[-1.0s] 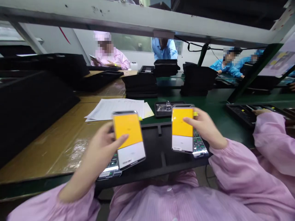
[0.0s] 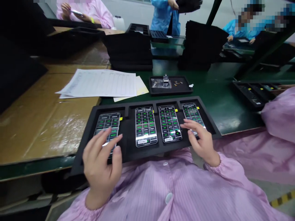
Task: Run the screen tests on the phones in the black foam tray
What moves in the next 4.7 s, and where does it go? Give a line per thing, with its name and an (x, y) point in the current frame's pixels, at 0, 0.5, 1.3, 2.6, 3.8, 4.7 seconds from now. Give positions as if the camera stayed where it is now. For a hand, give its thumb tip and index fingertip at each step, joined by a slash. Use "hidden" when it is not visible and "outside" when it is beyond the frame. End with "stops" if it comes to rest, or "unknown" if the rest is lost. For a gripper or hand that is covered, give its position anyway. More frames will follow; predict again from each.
smartphone with yellow tab: (107, 130) (107, 130) (107, 130) (92, 137) (112, 113) (87, 133)
left hand: (118, 147)/(122, 135) (137, 148)/(141, 135) (80, 168)/(88, 151) (87, 127)/(88, 120) (115, 114)/(110, 101) (112, 118)/(109, 112)
right hand: (189, 130)/(182, 125) (180, 136)/(170, 131) (187, 134)/(179, 129) (174, 75)/(176, 74) (152, 135)/(164, 135) unknown

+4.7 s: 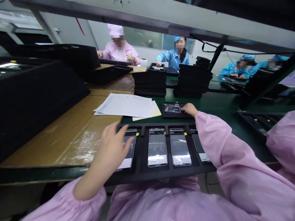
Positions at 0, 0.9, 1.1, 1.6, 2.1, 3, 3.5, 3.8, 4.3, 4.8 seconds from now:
smartphone with yellow tab: (157, 147) (160, 149) (158, 142) (158, 133) (157, 129) (158, 145) (164, 139) stops
smartphone with yellow tab: (180, 146) (180, 146) (180, 146) (180, 146) (180, 146) (180, 146) (180, 146) (189, 146) (188, 132) (187, 133)
small metal test plug: hidden (182, 153) (180, 162) (175, 157) (174, 151) hidden hidden hidden hidden hidden
small metal test plug: hidden hidden hidden hidden hidden hidden (189, 108) (199, 139) (199, 155) hidden
left hand: (135, 136)/(132, 130) (162, 138)/(162, 133) (159, 143)/(158, 135) (157, 130)/(155, 120) (158, 127)/(154, 115) (158, 143)/(153, 136) (179, 140)/(176, 139) (187, 146)/(185, 141) (180, 130)/(180, 126) (182, 133)/(180, 128)

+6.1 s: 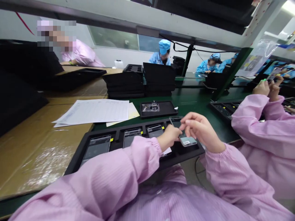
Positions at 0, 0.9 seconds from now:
smartphone with yellow tab: (183, 131) (161, 118)
small metal test plug: (175, 111) (176, 139)
left hand: (185, 127)/(184, 126) (164, 121)/(159, 116)
right hand: (184, 121)/(183, 121) (176, 139)/(179, 145)

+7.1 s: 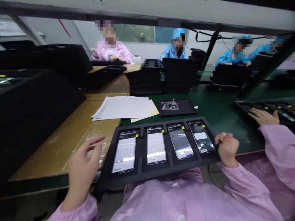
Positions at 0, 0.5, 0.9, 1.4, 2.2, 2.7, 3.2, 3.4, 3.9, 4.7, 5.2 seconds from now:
left hand: (105, 143)/(107, 138) (137, 156)/(142, 141) (123, 159)/(127, 143) (124, 152)/(127, 136) (125, 151)/(125, 141) (127, 152)/(128, 146) (126, 152)/(126, 141) stops
right hand: (228, 134)/(219, 146) (187, 142)/(187, 131) (207, 135)/(206, 127) (188, 142)/(185, 130) (188, 143)/(186, 133) (187, 147)/(182, 142) stops

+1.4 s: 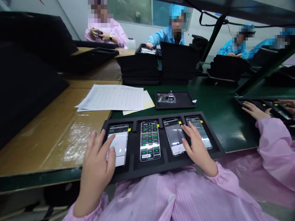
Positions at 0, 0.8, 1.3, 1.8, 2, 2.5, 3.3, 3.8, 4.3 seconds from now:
left hand: (112, 149)/(116, 132) (114, 147)/(115, 136) (117, 149)/(119, 142) (115, 148)/(116, 137) stops
right hand: (184, 138)/(182, 126) (185, 139)/(182, 129) (183, 143)/(178, 138) (184, 145)/(179, 139) (184, 144)/(179, 138) (183, 144)/(179, 138) (183, 143)/(179, 137) (182, 143)/(179, 137) (180, 149)/(175, 142)

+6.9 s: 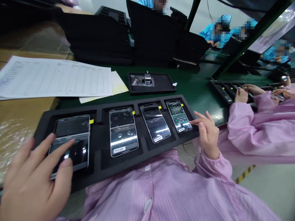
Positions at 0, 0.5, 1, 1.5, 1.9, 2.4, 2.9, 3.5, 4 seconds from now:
right hand: (202, 124)/(191, 125) (206, 119)/(196, 115) (190, 113)/(188, 109) (188, 115)/(187, 110) stops

